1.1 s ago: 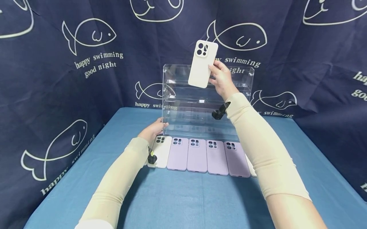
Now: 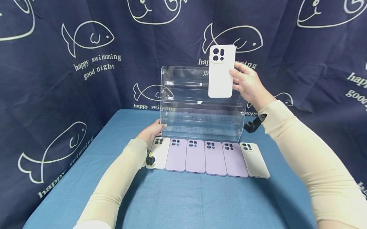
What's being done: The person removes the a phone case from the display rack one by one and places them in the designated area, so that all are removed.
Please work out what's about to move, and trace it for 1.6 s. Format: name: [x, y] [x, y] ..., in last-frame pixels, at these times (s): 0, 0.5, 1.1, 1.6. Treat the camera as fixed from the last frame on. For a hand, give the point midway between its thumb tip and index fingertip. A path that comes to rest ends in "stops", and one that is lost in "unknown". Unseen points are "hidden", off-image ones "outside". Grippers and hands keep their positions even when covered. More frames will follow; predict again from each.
white phone case: [221, 71] [232, 84] [245, 97] [253, 109]
right hand: [233, 65] [244, 76] [256, 90] [263, 101]

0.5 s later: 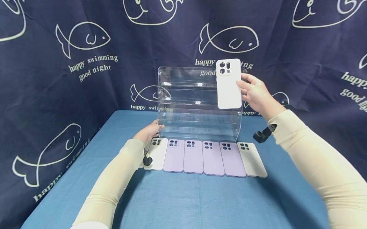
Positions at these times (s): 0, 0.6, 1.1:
white phone case: [229, 84] [242, 97] [250, 109]
right hand: [240, 76] [253, 90] [259, 100]

